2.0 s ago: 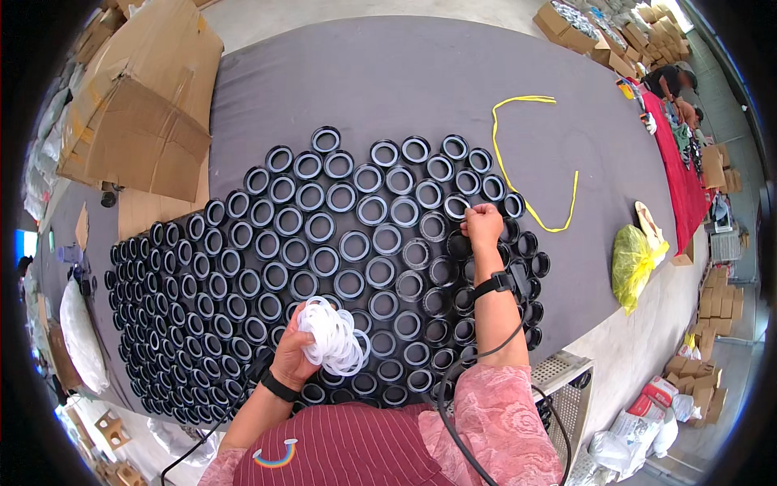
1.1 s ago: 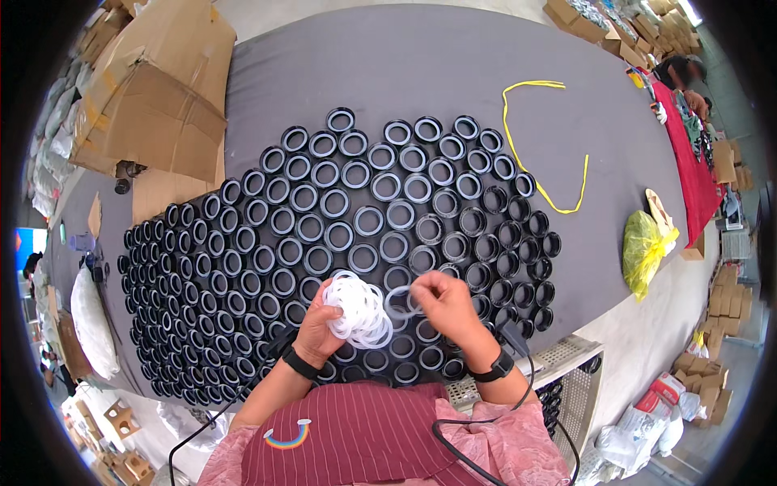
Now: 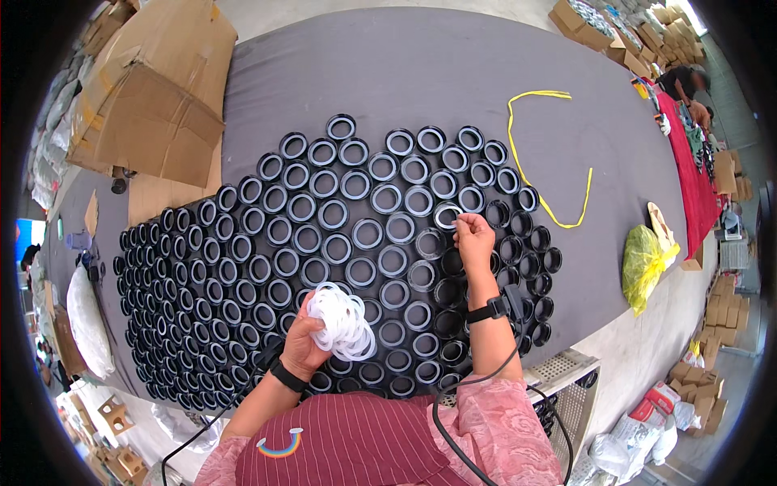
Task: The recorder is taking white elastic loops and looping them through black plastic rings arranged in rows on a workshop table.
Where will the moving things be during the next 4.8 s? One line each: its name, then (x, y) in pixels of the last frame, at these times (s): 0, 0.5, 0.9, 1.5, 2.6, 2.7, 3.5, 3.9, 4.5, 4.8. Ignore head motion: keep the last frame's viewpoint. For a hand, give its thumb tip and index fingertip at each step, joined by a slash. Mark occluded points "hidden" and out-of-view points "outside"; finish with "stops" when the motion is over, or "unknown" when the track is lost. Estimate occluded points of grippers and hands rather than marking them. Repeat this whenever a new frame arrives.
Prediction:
bundle of white elastic loops: (341, 321) (342, 324) (340, 326) (347, 333) (348, 343) (348, 341) (353, 346) (372, 356) (361, 367) (365, 359)
white elastic loop: hidden hidden hidden hidden (501, 230) (503, 220) (489, 213) stops
white elastic loop: hidden hidden hidden hidden hidden hidden hidden hidden (500, 250) (526, 224)
left hand: (321, 328)/(326, 289) (321, 329)/(327, 292) (321, 328)/(328, 293) (330, 336)/(331, 294) (330, 347)/(335, 308) (330, 344)/(335, 306) (335, 349)/(339, 309) (360, 358)/(363, 316) (350, 365)/(357, 328) (351, 356)/(360, 322)
right hand: (457, 220)/(457, 218) (458, 220)/(457, 218) (462, 217)/(462, 214) (420, 251)/(422, 250) (507, 233)/(505, 231) (511, 224)/(509, 222) (502, 216)/(504, 217) (388, 325)/(386, 322) (506, 247)/(503, 246) (529, 226)/(526, 225)

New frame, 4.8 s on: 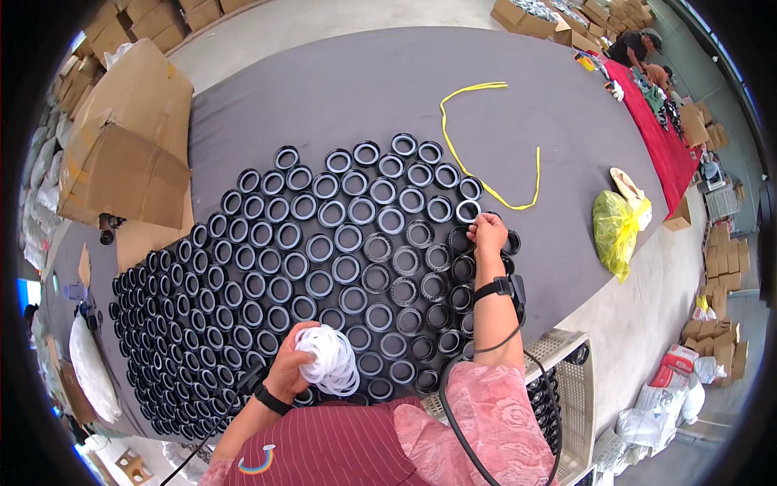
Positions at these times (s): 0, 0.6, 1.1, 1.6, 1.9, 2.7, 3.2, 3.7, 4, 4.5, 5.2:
bundle of white elastic loops: (327, 360) (327, 359) (320, 365) (311, 409) (310, 421) (298, 416) (300, 405) (303, 371) (304, 368) (302, 364) (309, 359)
white elastic loop: hidden hidden hidden hidden hidden hidden (320, 389) (381, 319) (422, 253) (419, 231) (417, 236)
left hand: (313, 358)/(319, 326) (312, 357)/(316, 324) (312, 373)/(306, 334) (304, 426)/(288, 387) (262, 416)/(278, 395) (290, 439)/(291, 403) (293, 415)/(300, 380) (295, 379)/(298, 348) (296, 375)/(301, 348) (292, 370)/(300, 344) (303, 366)/(308, 339)
right hand: (480, 215)/(477, 215) (474, 216)/(479, 218) (319, 385)/(320, 336) (312, 410)/(311, 378) (314, 423)/(312, 392) (306, 415)/(308, 386) (330, 391)/(328, 384) (397, 315)/(396, 313) (434, 254)/(432, 253) (432, 229)/(432, 227) (342, 350)/(340, 347)

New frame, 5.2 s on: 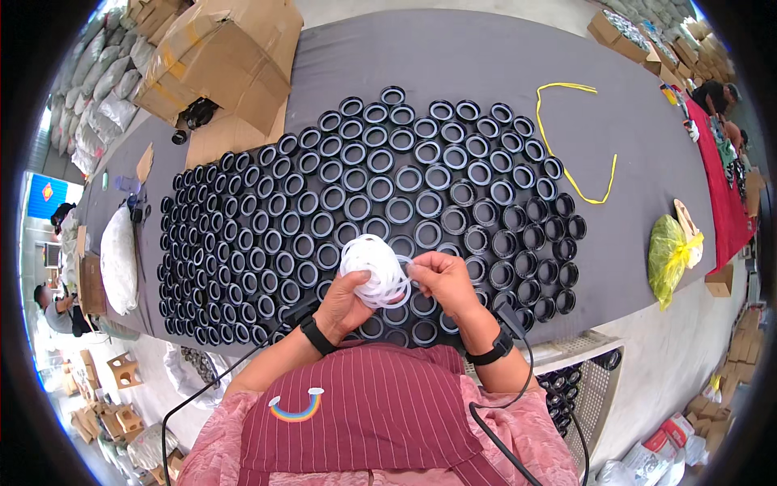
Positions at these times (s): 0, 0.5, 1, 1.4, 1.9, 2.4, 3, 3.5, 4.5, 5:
bundle of white elastic loops: (374, 271) (355, 271) (356, 269) (363, 263) (353, 261) (344, 267) (349, 267) (360, 266) (357, 268) (369, 268)
white elastic loop: (399, 271) (472, 201) (462, 195) stops
white elastic loop: hidden hidden hidden hidden (399, 287) (465, 218) (455, 219) stops
left hand: (367, 274)/(379, 253) (349, 274)/(356, 252) (349, 270)/(356, 250) (358, 268)/(365, 244) (350, 265)/(357, 246) (340, 269)/(345, 249) (345, 270)/(349, 250) (354, 272)/(364, 249) (354, 271)/(359, 251) (367, 274)/(375, 249)
right hand: (411, 269)/(409, 268) (484, 205)/(482, 205) (473, 196)/(474, 197) (420, 239)/(422, 240) (414, 285)/(414, 279) (474, 223)/(474, 220) (464, 223)/(464, 220) (397, 270)/(396, 264) (494, 215)/(494, 212) (494, 217)/(497, 213)

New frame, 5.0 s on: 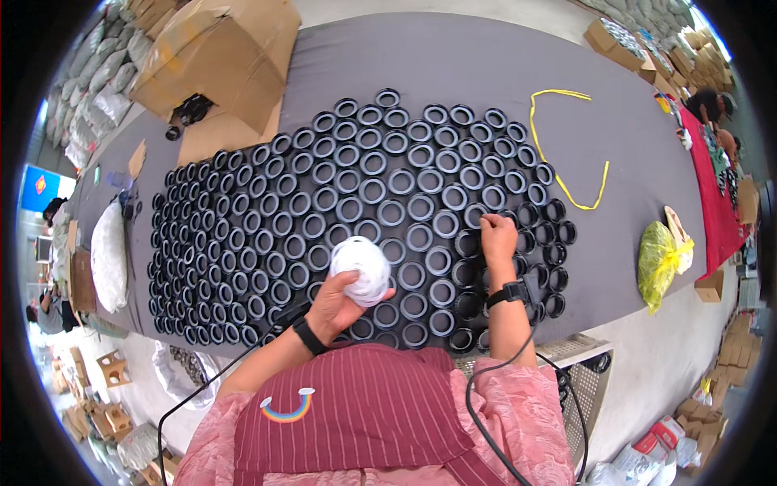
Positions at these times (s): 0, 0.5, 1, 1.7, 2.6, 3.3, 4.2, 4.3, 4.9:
bundle of white elastic loops: (361, 270) (369, 281) (358, 281) (354, 281) (354, 280) (361, 282) (374, 292) (374, 292) (368, 290)
white elastic loop: hidden hidden (409, 289) (464, 241) stops
left hand: (358, 276)/(366, 251) (362, 279)/(377, 261) (351, 275)/(362, 261) (347, 275)/(358, 261) (347, 275)/(359, 261) (351, 277)/(364, 261) (360, 280)/(382, 271) (360, 282)/(382, 272) (361, 293)/(376, 273)
right hand: (484, 220)/(487, 217) (382, 290)/(387, 280) (427, 286)/(425, 282) (474, 245)/(473, 242) (482, 245)/(481, 242) (474, 244)/(475, 240) (399, 291)/(401, 287) (400, 291)/(401, 286) (478, 273)/(475, 272)

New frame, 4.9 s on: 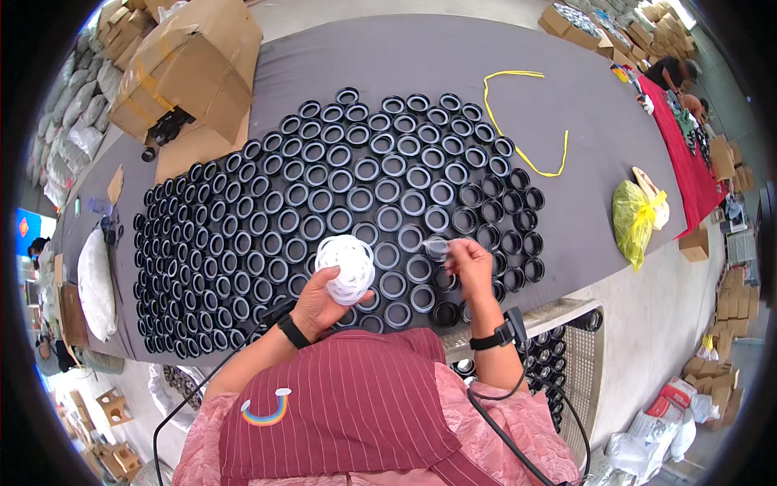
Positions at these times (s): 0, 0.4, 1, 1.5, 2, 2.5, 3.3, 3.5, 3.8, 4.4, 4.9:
bundle of white elastic loops: (345, 269) (344, 268) (343, 266) (350, 266) (351, 267) (353, 268) (346, 263) (346, 264) (345, 262) (360, 262) (346, 263)
white elastic loop: (437, 249) (465, 220) stops
right hand: (451, 243)/(449, 243) (473, 224)/(473, 221) (473, 226)/(472, 224) (464, 222)/(465, 221) (365, 274)/(370, 269) (373, 287)/(369, 280) (489, 207)/(486, 208) (481, 200)/(479, 200) (481, 201)/(482, 201) (387, 255)/(388, 248) (480, 211)/(478, 212)

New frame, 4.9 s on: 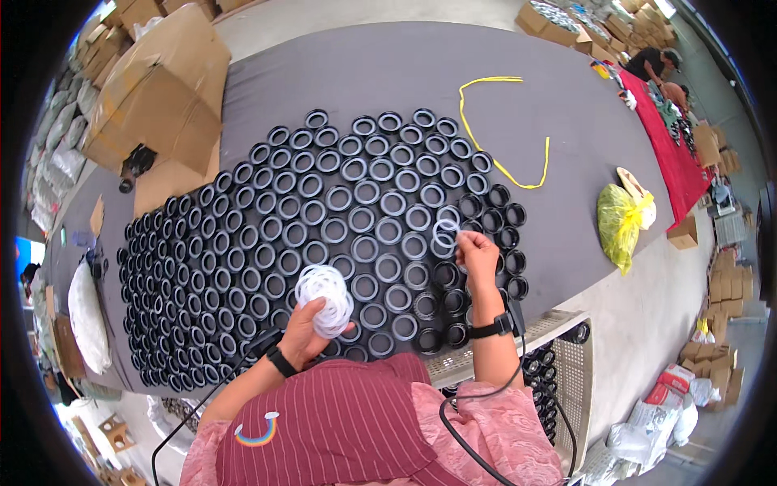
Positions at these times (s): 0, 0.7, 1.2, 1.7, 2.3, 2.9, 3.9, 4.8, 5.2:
bundle of white elastic loops: (324, 300) (324, 299) (333, 301) (342, 306) (330, 304) (337, 299) (348, 301) (347, 300) (364, 304)
white elastic loop: (446, 233) (471, 205) stops
white elastic loop: hidden hidden hidden hidden (479, 218) (499, 198) stops
white elastic loop: hidden hidden hidden hidden hidden hidden (419, 253) (515, 217) (520, 215)
left hand: (323, 301)/(331, 284) (323, 299)/(328, 285) (332, 303)/(341, 285) (341, 311)/(347, 287) (329, 307)/(335, 287) (336, 302)/(341, 284) (350, 303)/(357, 283) (349, 300)/(354, 285) (363, 307)/(369, 286)
right hand: (459, 235)/(458, 236) (483, 207)/(484, 207) (476, 206)/(481, 206) (370, 288)/(367, 281) (489, 223)/(486, 223) (509, 204)/(509, 203) (434, 252)/(430, 250) (521, 221)/(522, 224) (478, 226)/(478, 228)

